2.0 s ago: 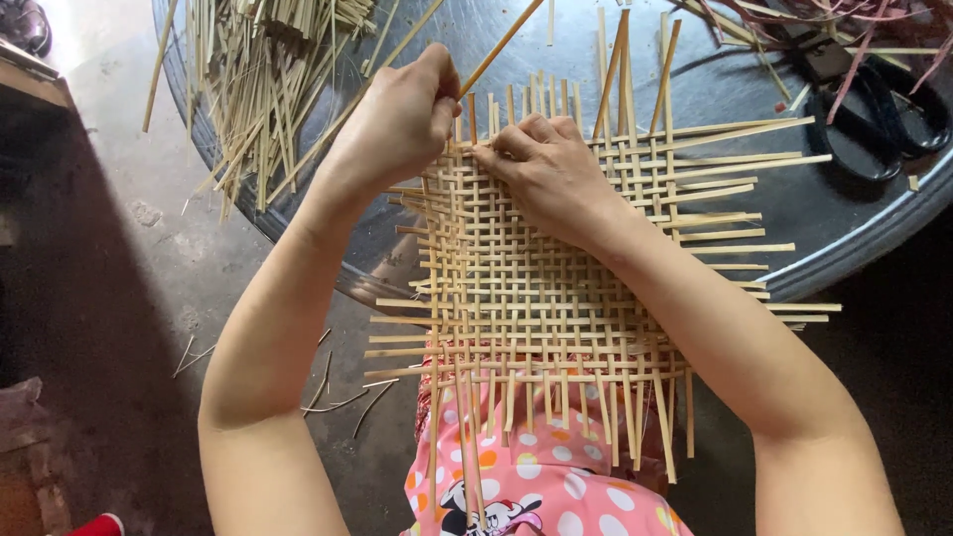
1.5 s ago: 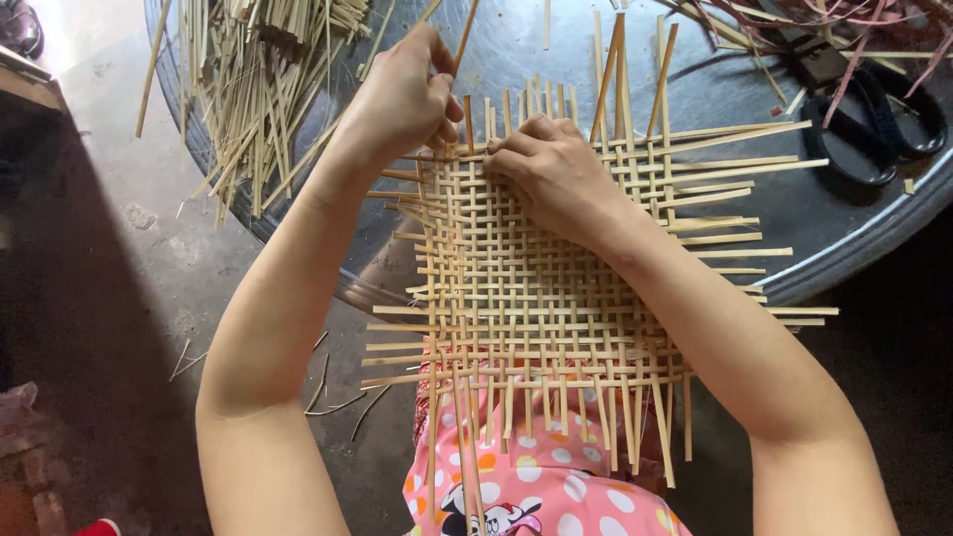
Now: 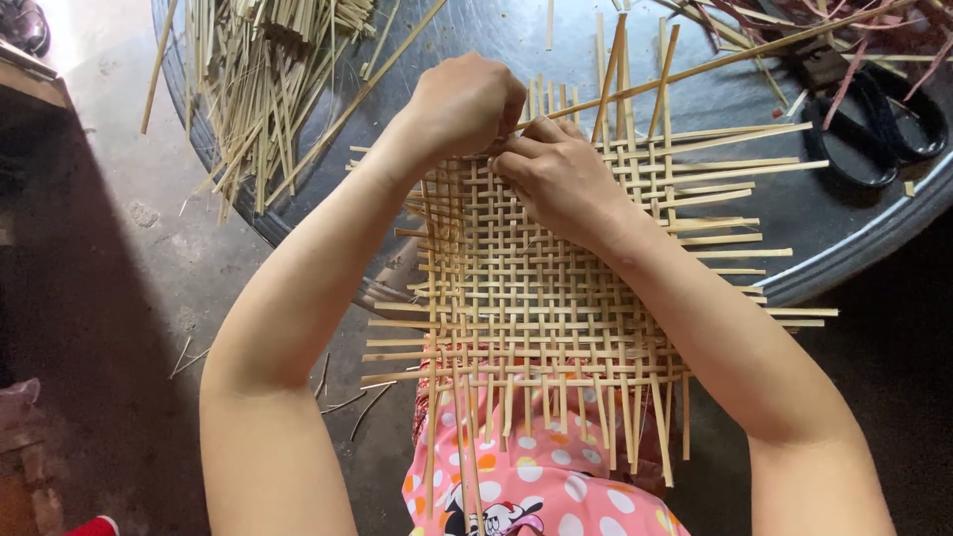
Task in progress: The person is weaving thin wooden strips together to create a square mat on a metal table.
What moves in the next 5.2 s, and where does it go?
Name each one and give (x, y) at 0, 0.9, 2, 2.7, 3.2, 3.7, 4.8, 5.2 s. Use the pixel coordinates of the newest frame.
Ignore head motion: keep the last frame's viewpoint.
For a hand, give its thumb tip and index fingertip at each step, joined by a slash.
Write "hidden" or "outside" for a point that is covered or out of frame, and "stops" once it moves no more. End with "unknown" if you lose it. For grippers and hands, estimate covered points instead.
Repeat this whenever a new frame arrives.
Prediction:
long thin bamboo strip: (677, 77) (642, 77) (570, 56) (592, 53) (579, 44) (590, 43) (587, 44) (599, 41)
left hand: (480, 120)/(504, 135) (482, 135)/(495, 136) (482, 135)/(492, 133) (473, 135)/(486, 128) (478, 130)/(483, 126) (476, 131)/(480, 127) (476, 131)/(486, 125) (478, 130)/(478, 126)
right hand: (507, 176)/(499, 169) (567, 129)/(560, 132) (529, 109)/(498, 74) (513, 115)/(512, 115) (508, 119)/(512, 107) (508, 119)/(504, 113) (510, 100)/(509, 101) (512, 114)/(506, 104)

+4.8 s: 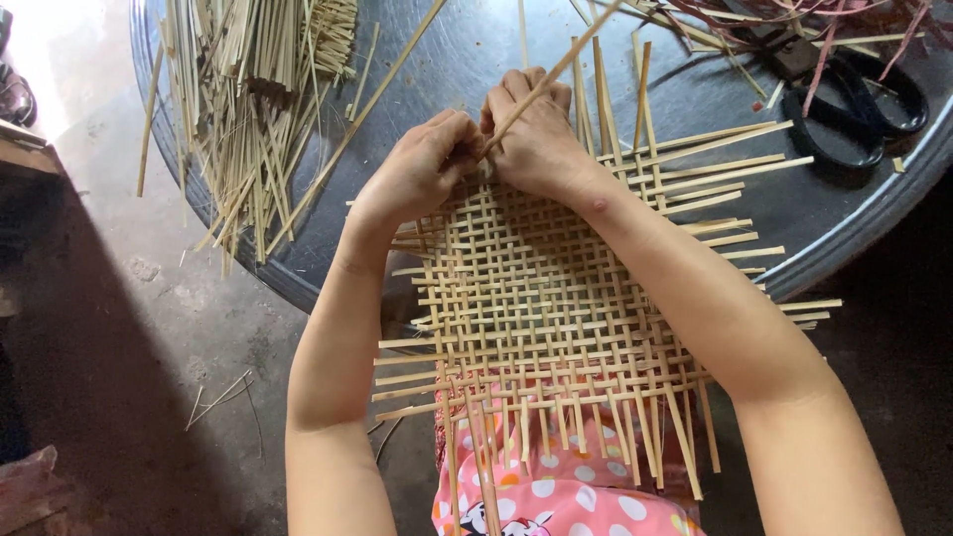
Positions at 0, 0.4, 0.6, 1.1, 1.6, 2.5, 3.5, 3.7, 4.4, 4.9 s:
long thin bamboo strip: (558, 69) (569, 65) (564, 64) (550, 60) (537, 68) (573, 67) (658, 78) (610, 63) (700, 96) (689, 130)
left hand: (461, 163)/(469, 158) (462, 162)/(461, 159) (464, 162)/(466, 159) (463, 163)/(465, 159) (455, 164)/(464, 156) (459, 163)/(465, 159) (472, 166)/(475, 156) (472, 168)/(477, 157) (476, 174)/(488, 154) (471, 185)/(503, 134)
right hand: (490, 129)/(490, 129) (494, 143)/(487, 134) (484, 147)/(483, 140) (505, 127)/(496, 134) (489, 131)/(491, 135) (483, 158)/(487, 148) (514, 168)/(516, 172) (505, 162)/(510, 171) (518, 149)/(513, 166) (525, 154)/(502, 170)

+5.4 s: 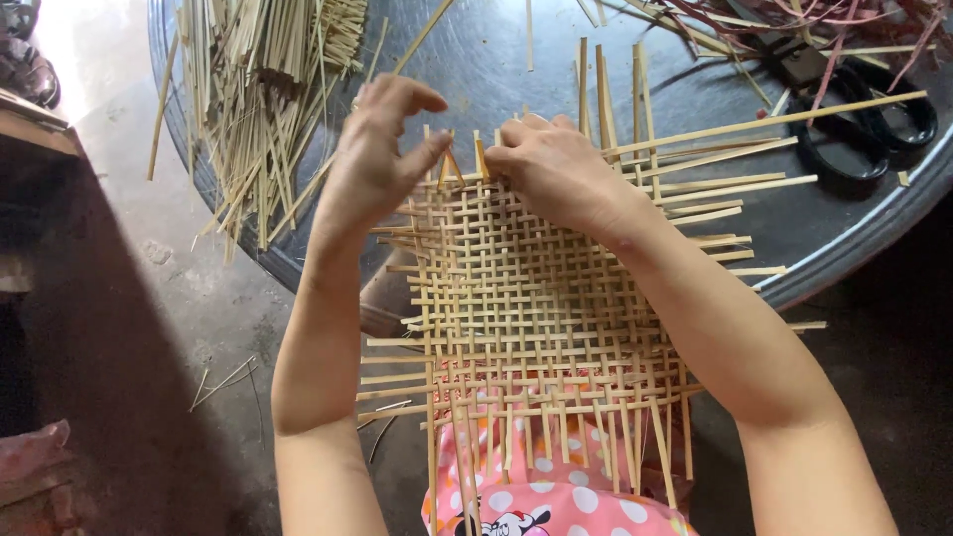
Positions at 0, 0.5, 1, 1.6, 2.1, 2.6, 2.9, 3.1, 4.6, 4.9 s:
long thin bamboo strip: (685, 137) (683, 134) (679, 135) (677, 134) (680, 148) (673, 149) (669, 146) (677, 143) (643, 90) (635, 92)
left hand: (450, 139)/(444, 116) (464, 193)/(458, 187) (466, 194)/(457, 187) (454, 170)/(453, 166) (456, 167)/(458, 167) (452, 167)/(464, 171) (470, 178)/(472, 173) (489, 187)/(483, 167) (495, 172)/(494, 173) (495, 173)/(493, 172)
right hand: (507, 178)/(495, 177) (514, 178)/(493, 170) (494, 180)/(488, 176) (495, 178)/(491, 186) (501, 172)/(501, 186) (503, 166)/(507, 182) (524, 177)/(506, 160) (578, 146)/(567, 136) (537, 108)/(523, 119) (520, 120)/(514, 111)

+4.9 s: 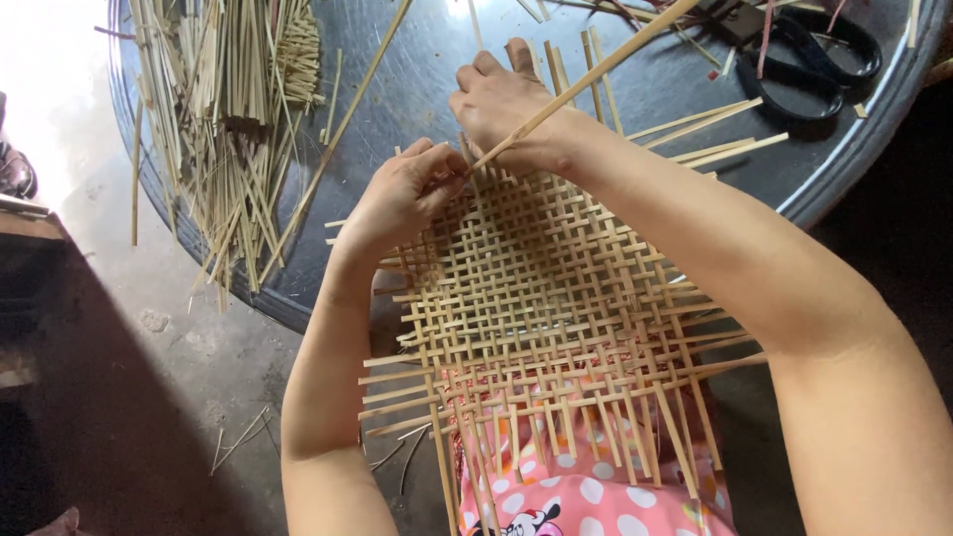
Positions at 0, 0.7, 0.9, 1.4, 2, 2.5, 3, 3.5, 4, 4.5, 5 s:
long thin bamboo strip: (584, 83) (605, 90) (662, 97) (509, 110) (507, 95) (584, 91) (681, 109) (638, 104) (546, 106) (507, 130) (616, 99)
right hand: (480, 127)/(473, 118) (487, 201)/(487, 205) (484, 187)/(469, 176) (523, 149)/(493, 98) (493, 126)/(491, 120) (498, 157)/(506, 153) (488, 172)/(486, 169) (563, 186)/(531, 164) (562, 153)/(548, 124) (539, 142)/(512, 99) (512, 152)/(497, 129)

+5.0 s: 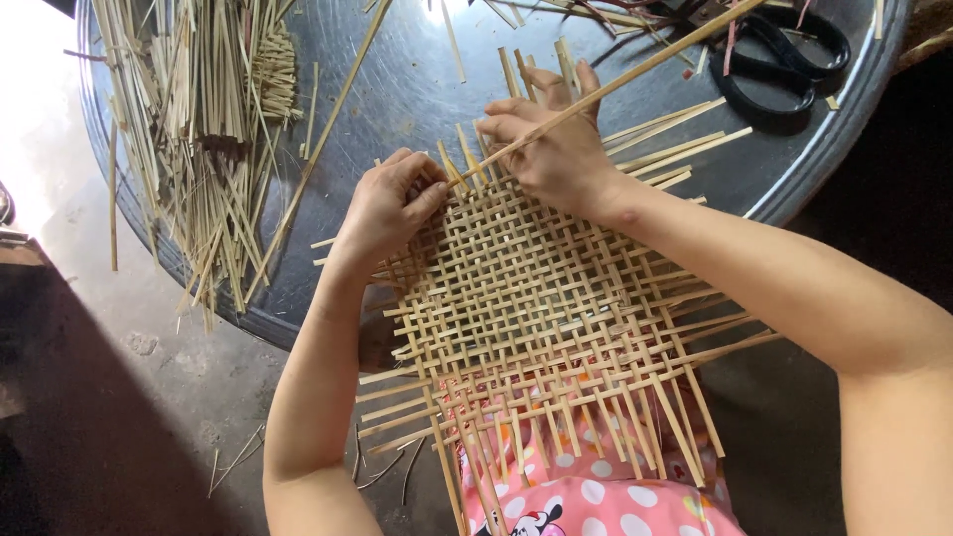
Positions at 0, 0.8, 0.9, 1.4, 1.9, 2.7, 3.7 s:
long thin bamboo strip: (596, 95) (631, 96) (622, 96) (626, 103) (523, 80) (514, 92) (582, 88)
right hand: (496, 152)/(480, 131) (512, 164)/(511, 173) (520, 169)/(519, 180) (538, 187)/(534, 180) (536, 122)/(528, 34) (509, 90)/(517, 62) (560, 112)/(556, 124)

